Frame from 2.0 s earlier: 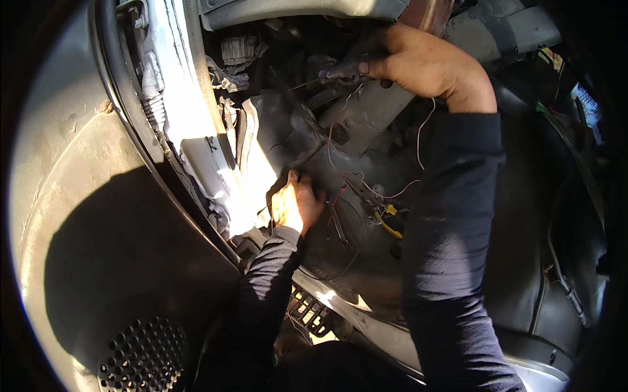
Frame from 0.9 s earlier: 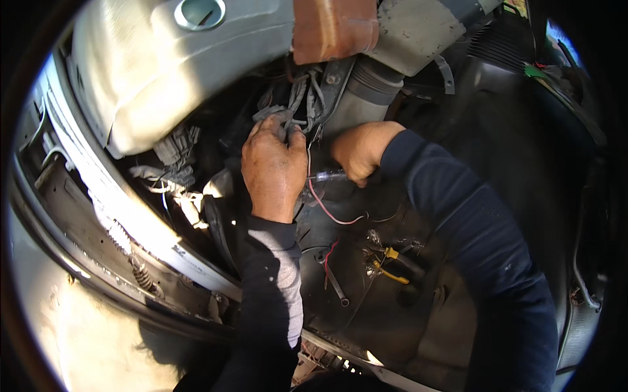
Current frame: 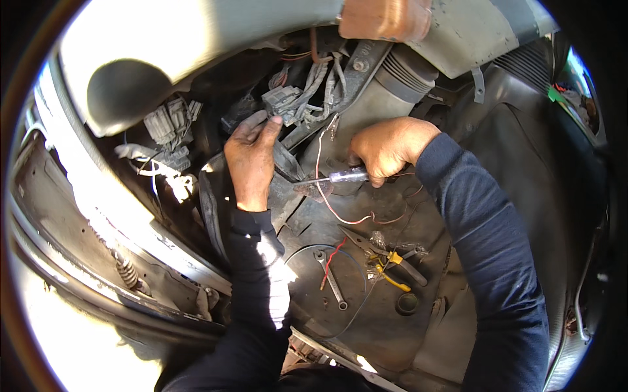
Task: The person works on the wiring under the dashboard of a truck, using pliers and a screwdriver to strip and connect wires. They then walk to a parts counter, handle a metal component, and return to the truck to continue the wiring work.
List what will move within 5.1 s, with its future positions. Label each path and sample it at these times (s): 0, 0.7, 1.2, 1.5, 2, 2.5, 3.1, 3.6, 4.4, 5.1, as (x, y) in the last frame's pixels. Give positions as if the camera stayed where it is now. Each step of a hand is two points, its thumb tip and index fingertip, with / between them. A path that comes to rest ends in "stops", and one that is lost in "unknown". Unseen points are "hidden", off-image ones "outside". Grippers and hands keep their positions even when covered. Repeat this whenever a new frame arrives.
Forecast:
clear-handled circuit tester with pink lead: (343, 176) (343, 179) (342, 179) (341, 179) (341, 182) (341, 184) (355, 203) hidden hidden hidden
left hand: (280, 120)/(266, 112) (283, 97)/(274, 104) (270, 86)/(277, 126) (268, 88)/(275, 128) (267, 95)/(274, 113) (299, 117)/(279, 106) (304, 113)/(284, 112) (310, 116)/(281, 111) (304, 130)/(283, 113) (297, 111)/(292, 108)

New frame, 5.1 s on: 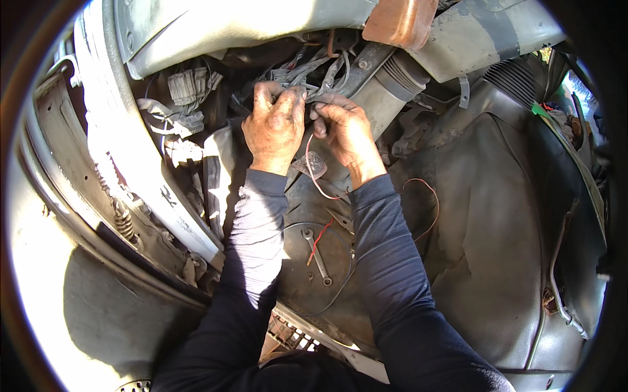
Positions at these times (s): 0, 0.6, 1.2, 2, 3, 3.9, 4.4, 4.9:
left hand: (303, 97)/(299, 93) (298, 115)/(302, 96) (296, 113)/(297, 99) (305, 112)/(302, 106) (296, 114)/(302, 93) (310, 121)/(312, 105) (293, 98)/(291, 96) (302, 100)/(298, 88)
right hand: (319, 106)/(314, 104) (312, 104)/(306, 109) (315, 102)/(312, 110) (320, 116)/(316, 121) (312, 107)/(318, 110) (330, 118)/(324, 117) (327, 109)/(328, 121) (328, 104)/(322, 105)

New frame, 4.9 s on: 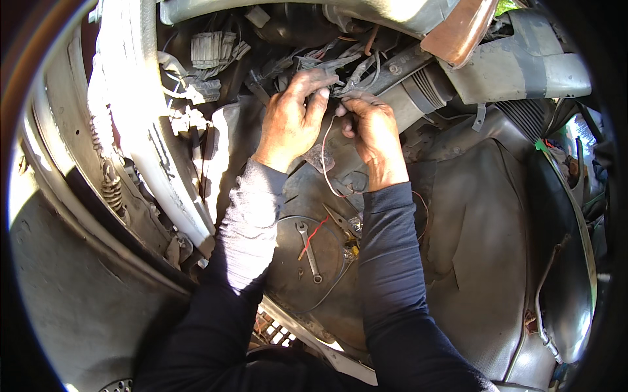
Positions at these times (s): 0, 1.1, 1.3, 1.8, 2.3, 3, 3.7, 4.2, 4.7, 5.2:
left hand: (325, 91)/(322, 77) (319, 105)/(323, 87) (322, 108)/(326, 88) (325, 102)/(328, 91) (327, 90)/(327, 78) (316, 108)/(322, 90) (329, 111)/(331, 93) (324, 97)/(325, 87) (332, 94)/(326, 87) (330, 106)/(323, 92)
right hand: (347, 100)/(341, 99) (337, 96)/(339, 100) (342, 101)/(345, 109) (347, 106)/(339, 106) (339, 94)/(332, 97) (338, 93)/(331, 101) (349, 109)/(353, 121) (352, 109)/(351, 118) (347, 98)/(343, 108) (343, 97)/(336, 99)

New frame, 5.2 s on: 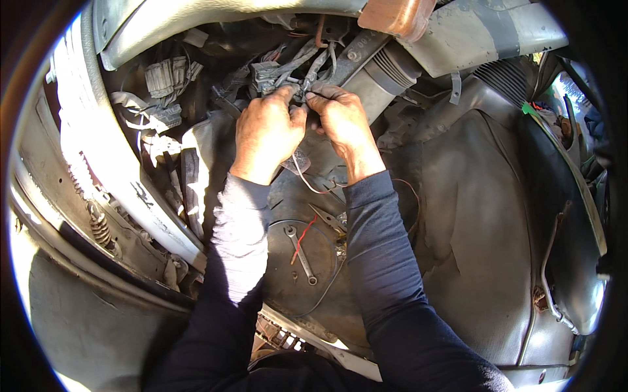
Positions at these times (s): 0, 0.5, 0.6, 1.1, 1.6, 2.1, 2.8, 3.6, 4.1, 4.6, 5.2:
left hand: (298, 105)/(288, 93) (294, 106)/(281, 82) (291, 104)/(279, 81) (301, 92)/(293, 86) (296, 103)/(287, 82) (292, 100)/(284, 63) (303, 103)/(297, 65) (297, 85)/(291, 79) (294, 81)/(291, 69) (296, 102)/(295, 71) (297, 73)/(290, 72)
right hand: (309, 94)/(303, 98) (306, 93)/(306, 96) (307, 94)/(310, 97) (326, 92)/(321, 96) (311, 91)/(304, 90) (300, 92)/(301, 86) (319, 91)/(318, 88) (305, 91)/(295, 91) (301, 90)/(291, 90) (323, 88)/(321, 101) (329, 84)/(320, 83)

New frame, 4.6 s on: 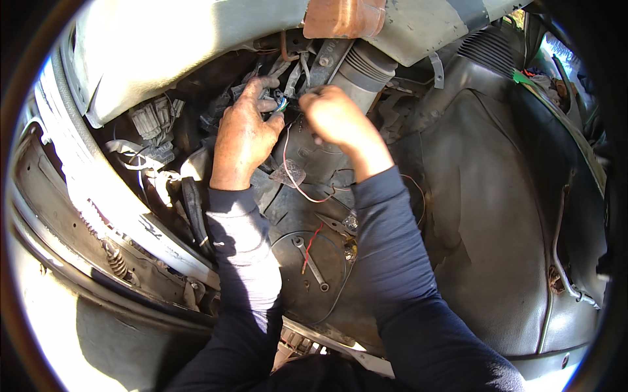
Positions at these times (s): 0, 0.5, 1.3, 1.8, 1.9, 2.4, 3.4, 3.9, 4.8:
strip of old black electrical tape: hidden hidden hidden hidden hidden hidden (314, 91) (315, 100) (268, 123)
left hand: (281, 117)/(274, 87) (277, 89)/(270, 89) (287, 103)/(283, 91) (278, 99)/(278, 91) (286, 106)/(285, 93) (284, 105)/(283, 94) (282, 95)/(264, 95) (273, 101)/(251, 91) (285, 112)/(285, 94)
right hand: (304, 99)/(305, 112) (309, 94)/(301, 95) (300, 82)/(299, 93) (299, 105)/(307, 106) (306, 100)/(315, 97) (301, 105)/(310, 109) (291, 105)/(288, 119) (284, 105)/(280, 110) (293, 105)/(304, 99)

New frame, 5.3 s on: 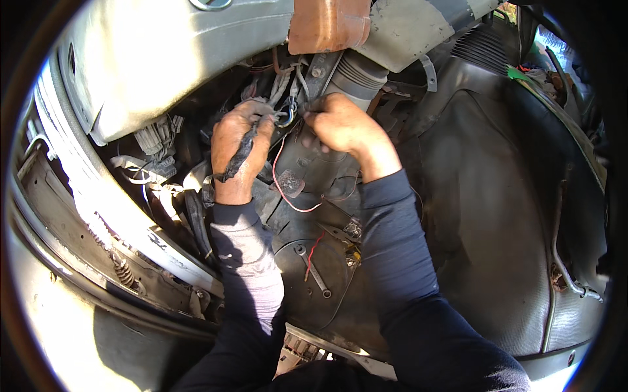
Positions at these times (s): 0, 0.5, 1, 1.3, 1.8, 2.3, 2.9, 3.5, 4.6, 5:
wiring harness with gray connector: (273, 104) (257, 105) (260, 104) (264, 110) (268, 105) (266, 107) (265, 102) (267, 104) (265, 101) (268, 107)
strip of old black electrical tape: (239, 153) (250, 155) (215, 149) (207, 150) (258, 117) (319, 86) (334, 169) (347, 253) stops
left hand: (269, 116)/(270, 110) (270, 126)/(267, 108) (272, 123)/(280, 110) (243, 143)/(234, 123) (270, 123)/(266, 108) (279, 127)/(273, 113) (269, 112)/(264, 107) (285, 120)/(282, 114) (267, 112)/(265, 110) (278, 125)/(274, 113)
right hand: (307, 114)/(307, 125) (295, 109)/(289, 120) (283, 117)/(273, 114) (292, 114)/(302, 117) (305, 121)/(318, 115) (316, 92)/(323, 98) (292, 172)/(292, 160) (304, 117)/(306, 106) (312, 114)/(313, 116) (309, 113)/(304, 109)

